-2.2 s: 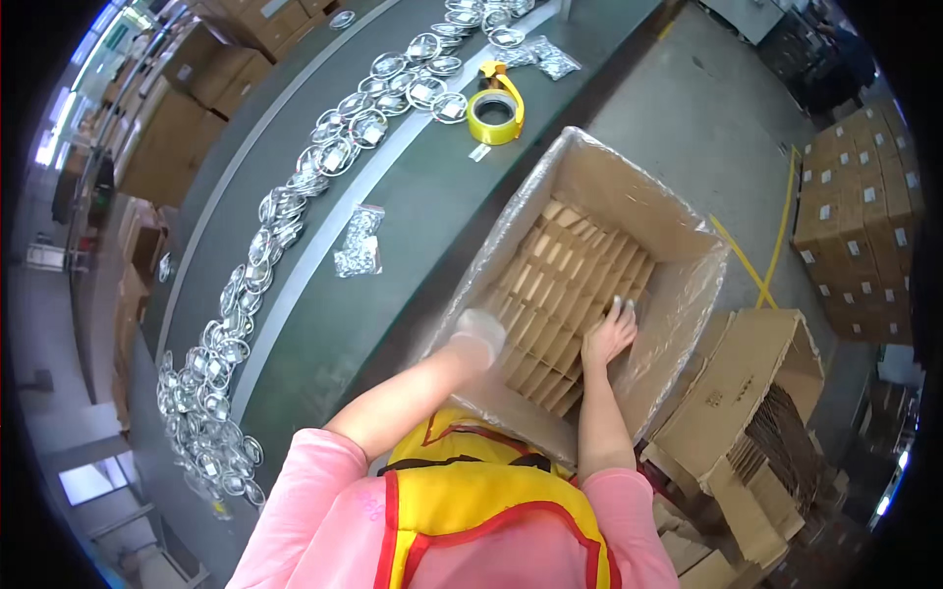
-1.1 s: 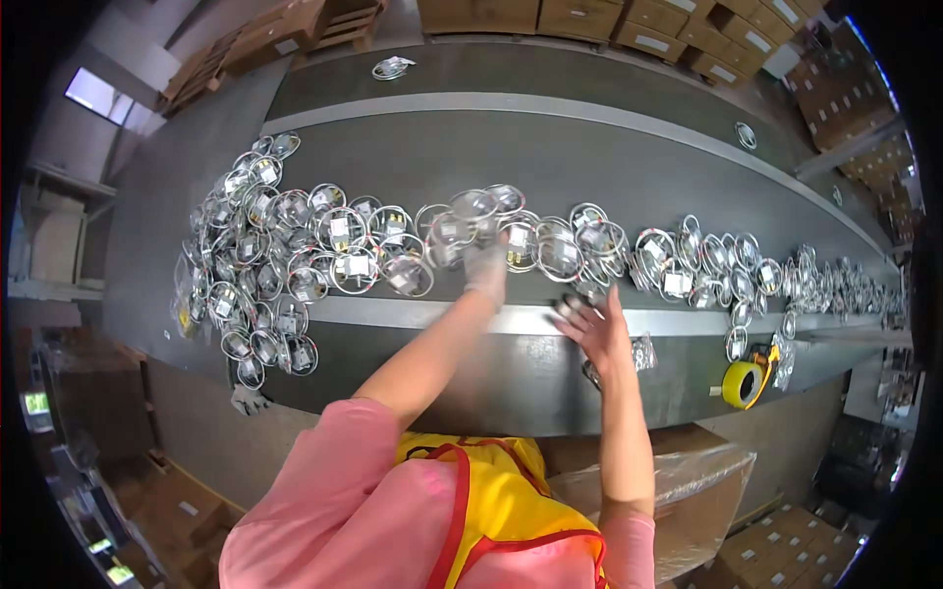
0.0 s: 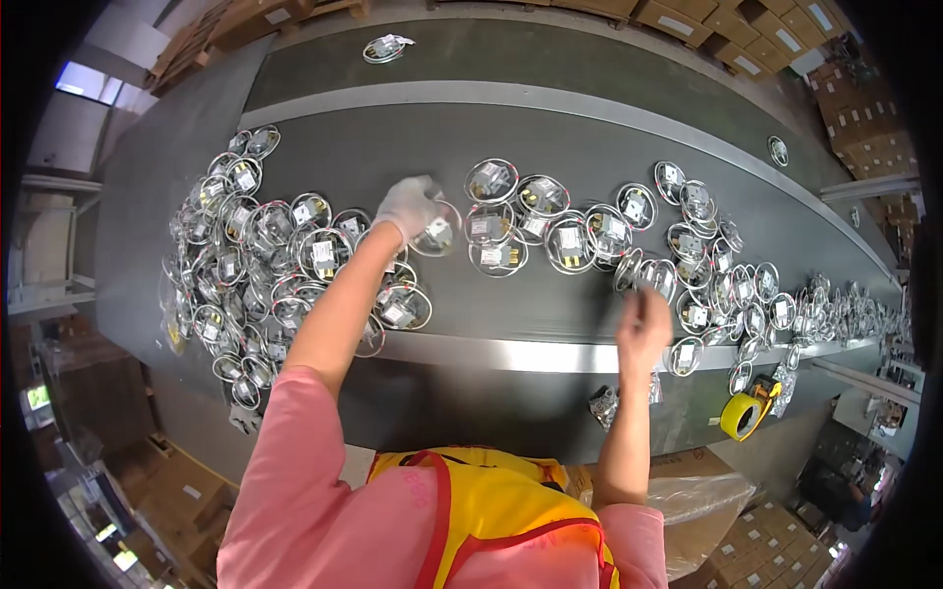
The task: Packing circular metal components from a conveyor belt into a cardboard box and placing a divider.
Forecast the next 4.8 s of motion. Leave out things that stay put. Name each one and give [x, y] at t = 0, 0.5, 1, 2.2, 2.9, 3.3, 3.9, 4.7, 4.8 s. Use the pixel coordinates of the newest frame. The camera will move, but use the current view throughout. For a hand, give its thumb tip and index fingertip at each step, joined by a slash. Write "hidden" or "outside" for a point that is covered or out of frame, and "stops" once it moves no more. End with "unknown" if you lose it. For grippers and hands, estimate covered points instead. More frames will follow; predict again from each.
bunch of circular metal components: hidden hidden [477, 209] [438, 219] [450, 199] [467, 198] [463, 163] [430, 149] [444, 153]
bunch of circular metal components: hidden [605, 246] [605, 246] [586, 261] [543, 172] [592, 153] [589, 187] [478, 260] [476, 253]
circular metal component: [433, 227] [427, 154] [427, 154] [427, 154] [427, 154] [427, 154] [427, 154] [427, 154] [462, 163]
circular metal component: [570, 243] [549, 283] [490, 324] stops
left hand: [439, 206]/[432, 184] [499, 248]/[502, 223] [439, 242]/[456, 223] [439, 228]/[441, 224] [461, 230]/[463, 218] [466, 208]/[472, 208] [469, 200]/[465, 181] [432, 175]/[427, 163] [437, 187]/[437, 169]
right hand: [631, 294]/[642, 278] [519, 337]/[513, 309] [545, 336]/[544, 315] [582, 277]/[577, 278] [545, 207]/[546, 200] [590, 160]/[594, 157] [583, 207]/[582, 209] [499, 300]/[486, 284] [500, 298]/[482, 276]

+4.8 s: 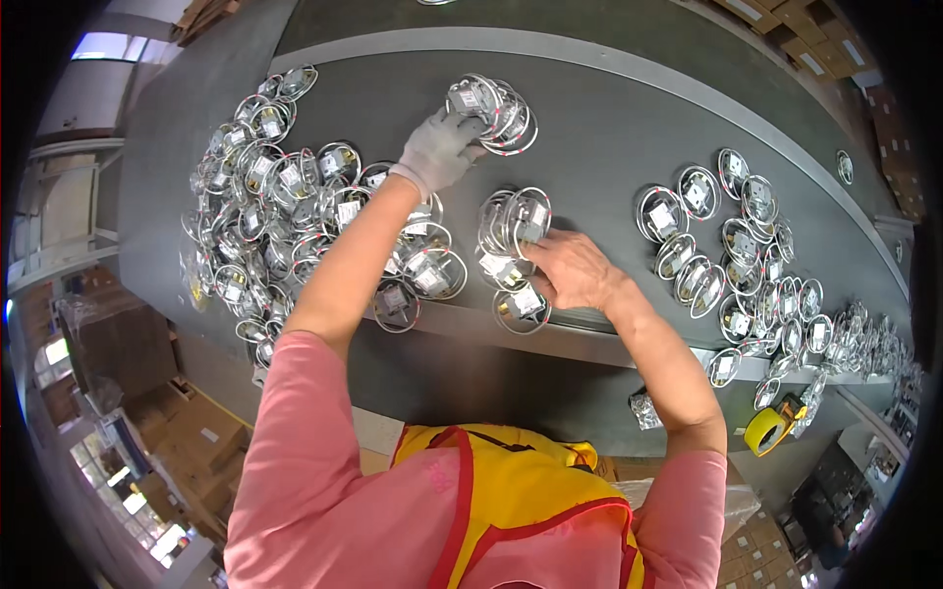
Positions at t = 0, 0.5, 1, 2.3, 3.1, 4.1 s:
bunch of circular metal components: [486, 109] [495, 114] [650, 126] [604, 334] [694, 471] [687, 458]
bunch of circular metal components: [516, 222] [612, 220] [525, 280] [699, 564] [671, 521] [665, 509]
left hand: [477, 146]/[477, 126] [491, 151]/[485, 141] [656, 159]/[662, 142] [598, 339]/[606, 316] [682, 484]/[691, 470] [698, 443]/[695, 439]
right hand: [538, 274]/[521, 249] [584, 247]/[604, 237] [514, 321]/[514, 313] [692, 558]/[690, 556] [674, 503]/[669, 502] [651, 505]/[651, 506]

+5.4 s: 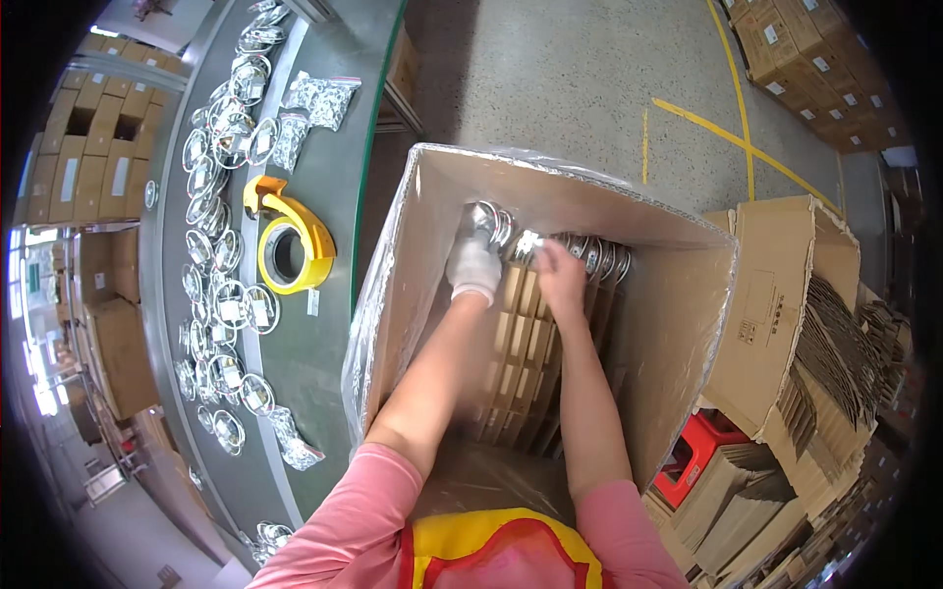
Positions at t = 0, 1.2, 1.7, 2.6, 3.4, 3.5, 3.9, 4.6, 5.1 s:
left hand: [494, 247]/[487, 237] [487, 243]/[465, 227] [504, 236]/[488, 224] [481, 229]/[471, 217] [435, 247]/[408, 198] [435, 294]/[408, 247] [344, 432]/[338, 412] [246, 409]/[231, 399] [252, 441]/[236, 433]
right hand: [544, 249]/[550, 238] [534, 239]/[538, 230] [536, 255]/[534, 253] [512, 235]/[518, 233] [493, 310]/[493, 280] [476, 357]/[475, 326] [493, 363]/[492, 338] [237, 372]/[241, 341] [213, 264]/[212, 250]

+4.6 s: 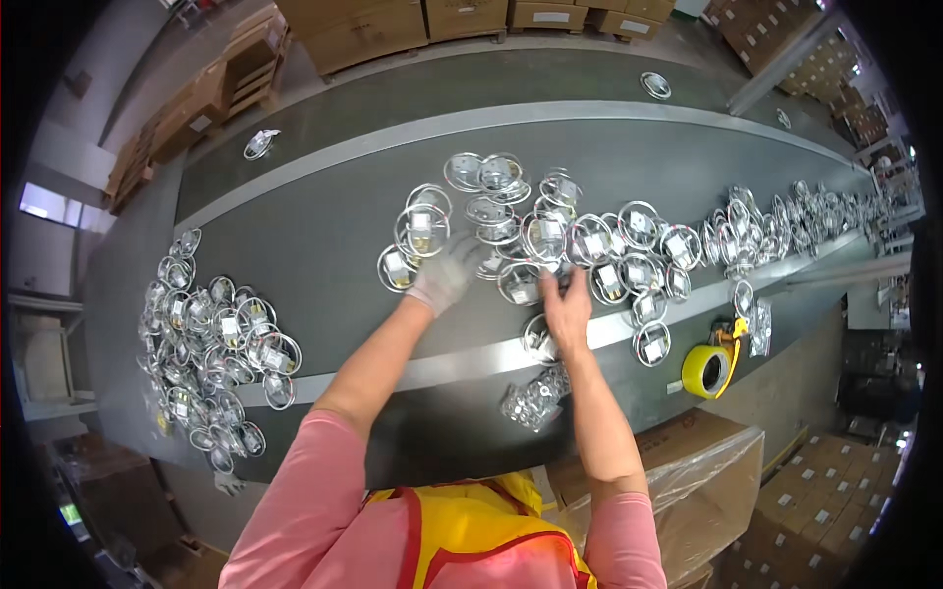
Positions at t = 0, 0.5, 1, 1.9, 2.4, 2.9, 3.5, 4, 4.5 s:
bunch of circular metal components: hidden hidden hidden [400, 214] [373, 224] [320, 258] [377, 263] [382, 240] [422, 244]
bunch of circular metal components: hidden hidden hidden hidden [372, 265] [376, 266] [441, 214] [515, 206] [480, 283]
left hand: [472, 268]/[483, 247] [453, 303]/[461, 279] [440, 214]/[436, 189] [375, 206]/[380, 186] [350, 228]/[353, 220] [330, 297]/[327, 273] [380, 289]/[374, 279] [394, 270]/[389, 260] [405, 271]/[406, 264]
right hand: [548, 273]/[573, 266] [631, 209]/[640, 203] [522, 190]/[532, 166] [477, 235]/[460, 210] [450, 183]/[447, 173] [391, 260]/[379, 248] [475, 227]/[461, 217] [515, 241]/[515, 240] [473, 327]/[469, 309]

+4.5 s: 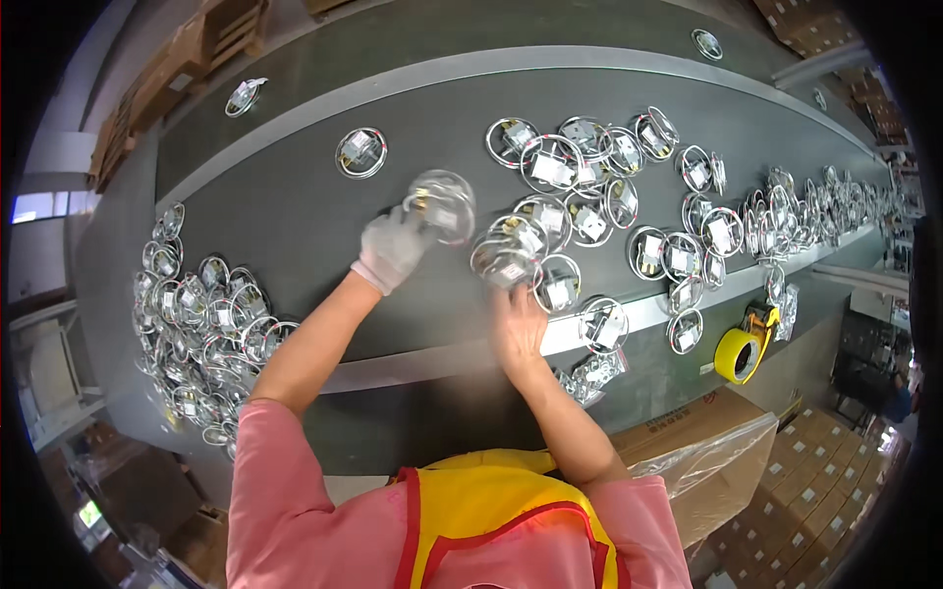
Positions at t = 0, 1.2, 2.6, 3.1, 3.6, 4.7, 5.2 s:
bunch of circular metal components: [441, 208] [383, 226] [334, 143] [344, 142] [395, 215] [663, 419] [663, 414]
bunch of circular metal components: [508, 253] [657, 324] [585, 280] [506, 310] [546, 260] [664, 459] [661, 458]
left hand: [421, 239]/[423, 231] [414, 242]/[398, 224] [359, 155]/[342, 160] [359, 166]/[352, 166] [420, 252]/[417, 235] [667, 435]/[668, 422] [672, 409]/[666, 410]
right hand: [500, 303]/[496, 283] [634, 338]/[633, 341] [570, 304]/[579, 297] [526, 334]/[514, 320] [529, 294]/[536, 282] [669, 456]/[666, 457] [669, 475]/[660, 467]

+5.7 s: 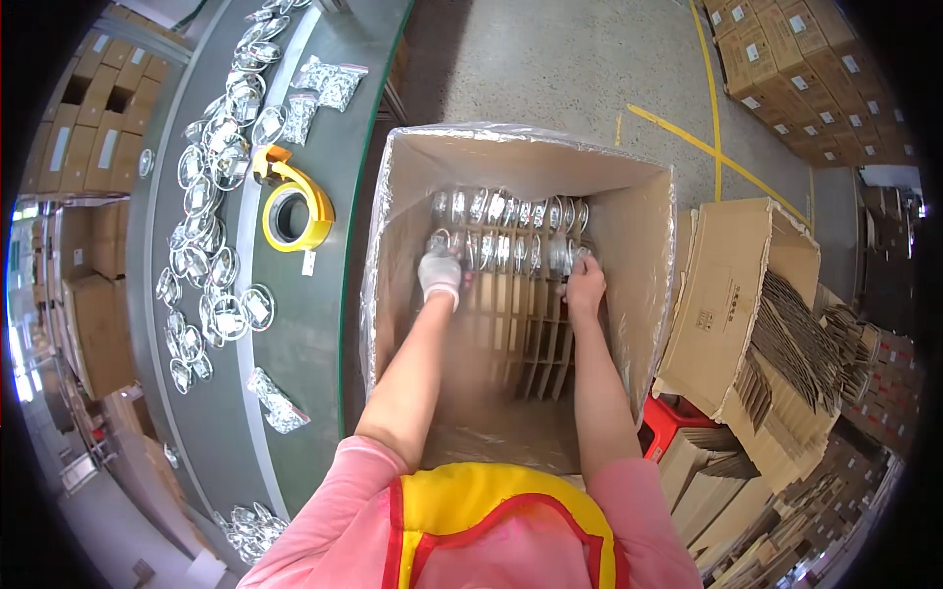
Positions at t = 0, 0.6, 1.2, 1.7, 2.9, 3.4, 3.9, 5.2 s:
bunch of circular metal components: [554, 255] [545, 252] [539, 252] [542, 253] [464, 288] hidden hidden hidden
circular metal component: hidden hidden hidden hidden hidden hidden [222, 406] [193, 433]
left hand: [447, 247]/[449, 245] [444, 254]/[433, 243] [451, 264]/[447, 251] [463, 272]/[461, 260] [262, 336]/[246, 333] [220, 351]/[208, 346] [227, 418]/[224, 416] [197, 436]/[188, 436]
right hand: [581, 260]/[582, 256] [563, 263]/[590, 247] [559, 258]/[563, 250] [547, 268]/[548, 256] [450, 212]/[449, 191] [243, 340]/[235, 313] [231, 314]/[204, 315] [159, 288]/[157, 282]

